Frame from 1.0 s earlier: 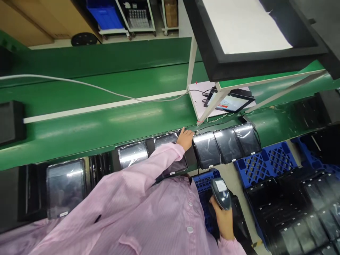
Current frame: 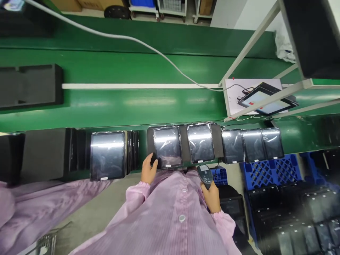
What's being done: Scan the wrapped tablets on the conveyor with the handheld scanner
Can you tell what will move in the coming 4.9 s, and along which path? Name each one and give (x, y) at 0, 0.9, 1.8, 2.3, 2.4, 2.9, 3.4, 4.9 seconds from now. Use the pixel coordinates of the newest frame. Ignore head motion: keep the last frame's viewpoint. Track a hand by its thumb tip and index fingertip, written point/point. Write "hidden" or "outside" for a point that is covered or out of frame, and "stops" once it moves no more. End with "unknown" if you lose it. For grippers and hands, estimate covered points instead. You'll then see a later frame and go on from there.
handheld barcode scanner: (205, 175) (187, 178) (169, 182) (170, 182) (170, 183) (218, 166) (222, 149) (301, 153)
black foam tray with two tablets: (184, 145) (185, 145) (185, 145) (185, 145) (185, 145) (184, 145) (183, 146) (252, 147)
wrapped tablet: (168, 147) (168, 147) (168, 147) (168, 147) (168, 147) (168, 148) (169, 148) (240, 147)
wrapped tablet: (201, 143) (200, 143) (200, 143) (200, 143) (200, 143) (200, 143) (198, 144) (265, 145)
left hand: (156, 160)/(154, 154) (151, 161)/(151, 158) (147, 168)/(148, 167) (147, 165)/(149, 163) (146, 165)/(149, 163) (153, 154)/(152, 148) unknown
right hand: (203, 183)/(203, 180) (183, 187)/(185, 183) (164, 190)/(168, 186) (165, 191)/(168, 186) (165, 191)/(167, 186) (207, 169)/(209, 168) (219, 153)/(219, 151) (288, 155)/(292, 158)

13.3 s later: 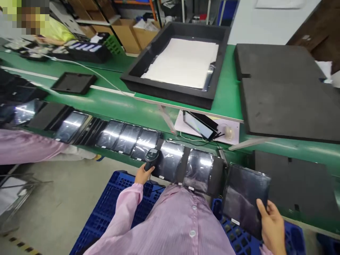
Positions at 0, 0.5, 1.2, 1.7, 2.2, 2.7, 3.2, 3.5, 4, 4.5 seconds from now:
handheld barcode scanner: (151, 157) (144, 145) stops
wrapped tablet: hidden (221, 193) (196, 177) (180, 165) (182, 164) (183, 162) (182, 163) (183, 163) (185, 166) (185, 166)
wrapped tablet: (169, 161) (169, 161) (171, 160) (162, 157) (163, 158) (161, 158) (161, 158) (161, 158) (163, 158) (165, 159)
wrapped tablet: (198, 171) (198, 171) (198, 171) (198, 171) (198, 171) (198, 171) (203, 169) (205, 176) (210, 175) (210, 175)
left hand: (155, 166)/(152, 167) (145, 150)/(143, 149) (170, 160)/(162, 156) (158, 155)/(155, 152) (158, 156)/(156, 151) (192, 179)/(192, 159) (192, 178)/(192, 157) (194, 179)/(193, 158) (160, 150)/(154, 146) (162, 151)/(157, 148)

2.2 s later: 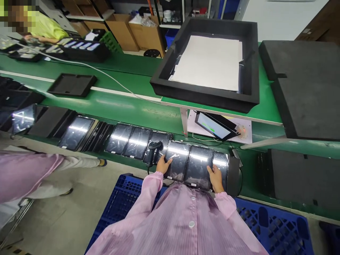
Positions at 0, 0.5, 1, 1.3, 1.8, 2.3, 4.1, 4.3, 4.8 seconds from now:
wrapped tablet: (220, 169) (220, 169) (220, 170) (224, 177) (228, 176) (227, 175) stops
black foam sheet: (305, 178) (305, 178) (305, 178) (305, 178) (305, 178) (305, 178) outside outside (326, 92)
left hand: (171, 158)/(167, 154) (210, 180)/(206, 160) (210, 180)/(207, 158) (211, 180)/(208, 159) (173, 153)/(165, 149) (175, 154)/(169, 150) (206, 160)/(202, 153) (301, 156)/(273, 137) (260, 145)/(248, 132)

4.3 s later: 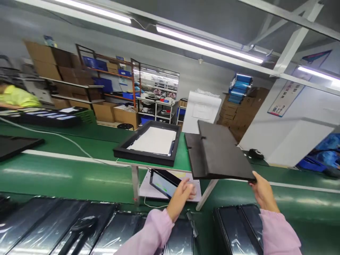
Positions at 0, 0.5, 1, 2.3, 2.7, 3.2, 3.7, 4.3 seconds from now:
handheld barcode scanner: (81, 228) (81, 228) (81, 228) outside outside outside outside outside
black foam sheet: (224, 152) (203, 154) (183, 164) hidden hidden hidden hidden hidden
left hand: (191, 185)/(189, 180) (179, 185)/(175, 179) outside outside outside outside outside outside
right hand: (253, 172)/(252, 175) (226, 167)/(226, 164) outside outside outside outside outside outside

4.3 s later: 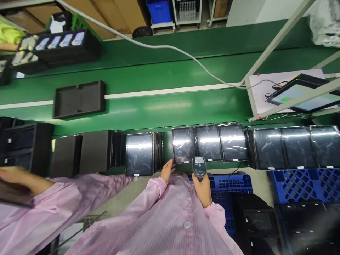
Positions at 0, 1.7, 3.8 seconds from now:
handheld barcode scanner: (199, 167) (243, 148) (259, 168)
foam tray with three wrapped tablets: (209, 143) (208, 145) (202, 154)
right hand: (194, 175)/(196, 171) (239, 153)/(240, 151) (263, 168)/(255, 161)

